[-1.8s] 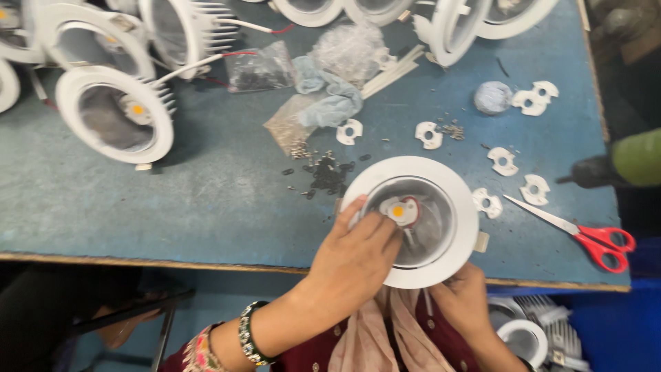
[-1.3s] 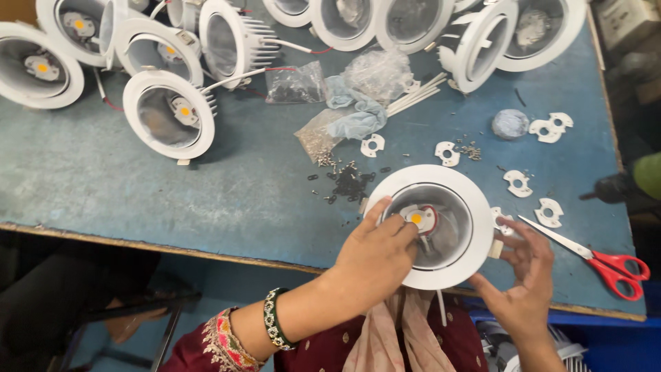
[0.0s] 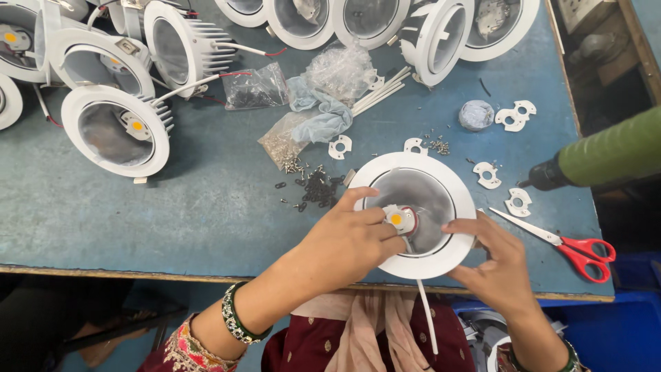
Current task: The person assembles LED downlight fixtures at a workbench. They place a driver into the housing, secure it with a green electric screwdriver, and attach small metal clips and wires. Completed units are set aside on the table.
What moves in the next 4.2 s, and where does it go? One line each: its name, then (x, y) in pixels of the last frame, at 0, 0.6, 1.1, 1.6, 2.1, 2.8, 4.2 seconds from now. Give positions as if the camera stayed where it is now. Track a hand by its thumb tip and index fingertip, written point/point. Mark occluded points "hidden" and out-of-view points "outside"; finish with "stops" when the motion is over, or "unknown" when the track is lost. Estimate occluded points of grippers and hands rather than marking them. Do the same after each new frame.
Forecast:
left hand: (386, 246)/(394, 250) (368, 275)/(397, 250) (305, 186)/(296, 182) (307, 180)/(303, 179) (331, 274)/(331, 268) (290, 204)/(289, 194) (337, 277)/(337, 268)
right hand: (441, 261)/(447, 227) (445, 273)/(450, 227) (468, 287)/(496, 226) (360, 352)/(361, 339) (352, 280)/(346, 266) (351, 275)/(346, 269) (354, 277)/(354, 263)

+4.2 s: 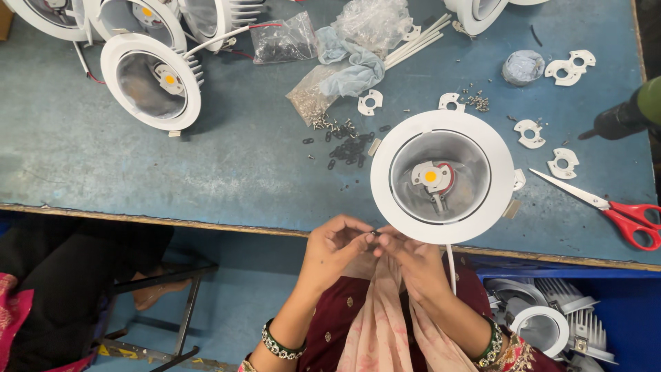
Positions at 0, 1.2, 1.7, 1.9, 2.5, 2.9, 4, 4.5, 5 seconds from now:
small black clip with screws: (374, 234) (385, 245) (385, 246) (385, 246) (388, 248) (389, 250) (387, 256) (384, 263) (415, 213)
left hand: (367, 238)/(368, 230) (310, 161)/(305, 158) (317, 166)/(318, 158) (318, 169)/(315, 164) (385, 257)/(380, 250) (388, 255)/(383, 245) (385, 265)/(388, 246) (380, 271)/(383, 253) (403, 223)/(412, 208)
right hand: (384, 239)/(385, 226) (392, 252)/(389, 244) (391, 253)/(388, 246) (393, 252)/(389, 244) (395, 254)/(391, 247) (396, 254)/(390, 247) (399, 262)/(391, 255) (398, 274)/(387, 263) outside

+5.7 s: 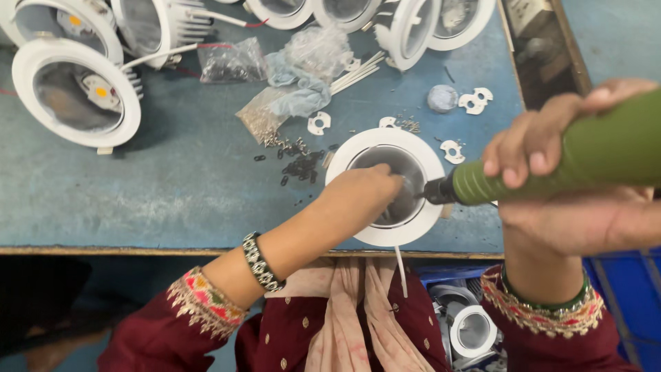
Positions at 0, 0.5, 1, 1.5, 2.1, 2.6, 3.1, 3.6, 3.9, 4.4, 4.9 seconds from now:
green electric screwdriver: (573, 155) (520, 164) (518, 165) (481, 175) (521, 168) (512, 165) (512, 163) (507, 171) (505, 171) (526, 176) (536, 174)
left hand: (384, 197)/(395, 191) (387, 192)/(386, 180) (385, 192)/(386, 179) (393, 191)/(396, 181) (389, 194)/(392, 189) (389, 193)/(390, 188) (389, 193)/(392, 185) (391, 193)/(391, 185) (392, 193)/(391, 185) (390, 200)/(390, 195) (391, 202)/(393, 201)
right hand: outside/(582, 130) (615, 207)/(499, 159) (601, 215)/(493, 161) (556, 190)/(475, 155) (606, 216)/(501, 161) (596, 209)/(494, 158) (592, 203)/(489, 160) (569, 219)/(471, 158) (582, 220)/(472, 165) (618, 226)/(503, 170) (638, 228)/(513, 170)

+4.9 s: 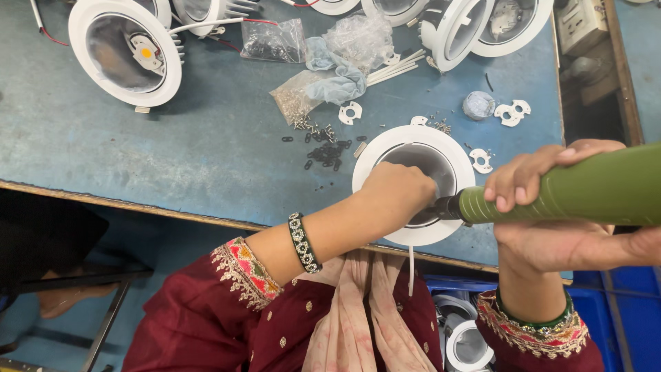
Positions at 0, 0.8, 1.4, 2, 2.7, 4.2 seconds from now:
green electric screwdriver: (578, 190) (571, 189) (569, 188) (553, 184) (543, 186) (534, 187)
left hand: (417, 202)/(419, 202) (408, 198)/(414, 195) (417, 204)/(416, 204) (377, 232)/(381, 210) (383, 212)/(384, 212) (381, 210)/(383, 212)
right hand: outside/(555, 184) outside/(556, 181) outside/(555, 182) (641, 243)/(515, 180) (626, 232)/(508, 175) (613, 227)/(506, 172)

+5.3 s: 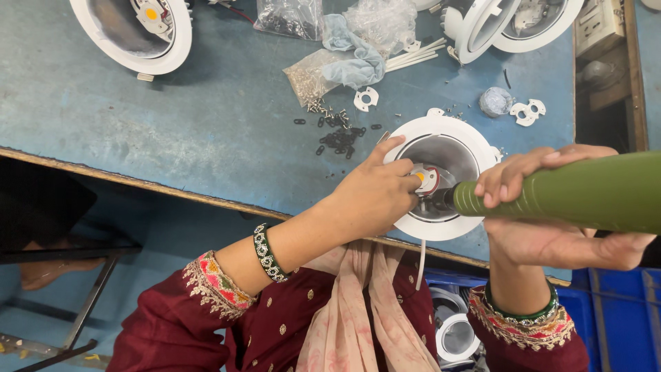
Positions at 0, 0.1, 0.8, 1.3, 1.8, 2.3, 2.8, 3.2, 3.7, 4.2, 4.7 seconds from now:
green electric screwdriver: (576, 193) (577, 193) (587, 176) (586, 181) (580, 186) (566, 184) (549, 155) (556, 185) (555, 187) (562, 203) (557, 203)
right hand: outside/(547, 177) outside/(546, 178) (642, 219)/(529, 167) (658, 231)/(539, 173) (630, 233)/(519, 171) (632, 228)/(522, 170) (644, 181)/(504, 152) (622, 230)/(505, 172) (629, 239)/(526, 170) (655, 276)/(555, 187) outside/(569, 186)

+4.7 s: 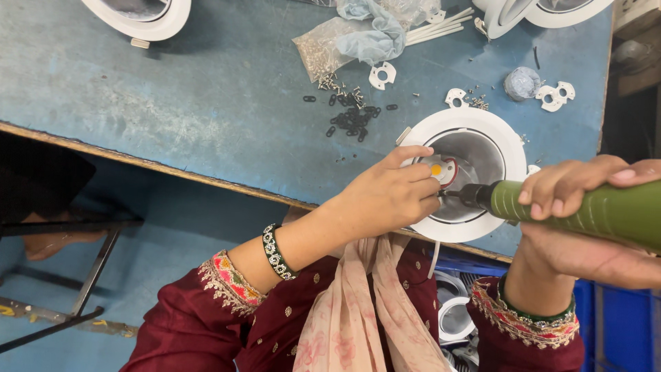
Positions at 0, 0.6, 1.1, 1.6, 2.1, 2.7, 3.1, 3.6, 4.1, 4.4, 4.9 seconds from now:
white round LED downlight housing: (463, 175) (459, 172) (452, 179) (455, 186) (449, 184) (453, 175) (452, 173) (448, 174) (452, 191) (460, 200) (457, 179)
green electric screwdriver: (591, 209) (577, 210) (498, 230) (492, 241) (486, 251) (528, 244) (527, 244) (510, 249) (459, 252) (462, 255) (514, 262)
left hand: (423, 205)/(425, 204) (421, 204)/(422, 203) (409, 212)/(408, 206) (414, 213)/(414, 221) (414, 217)/(406, 217) (422, 209)/(414, 213) (421, 208)/(413, 213) (416, 211)/(412, 209) (411, 221)/(418, 224) (394, 235)/(416, 234) (424, 211)/(410, 220)
right hand: outside/(608, 191) (659, 272)/(606, 183) (599, 274)/(572, 217) unknown

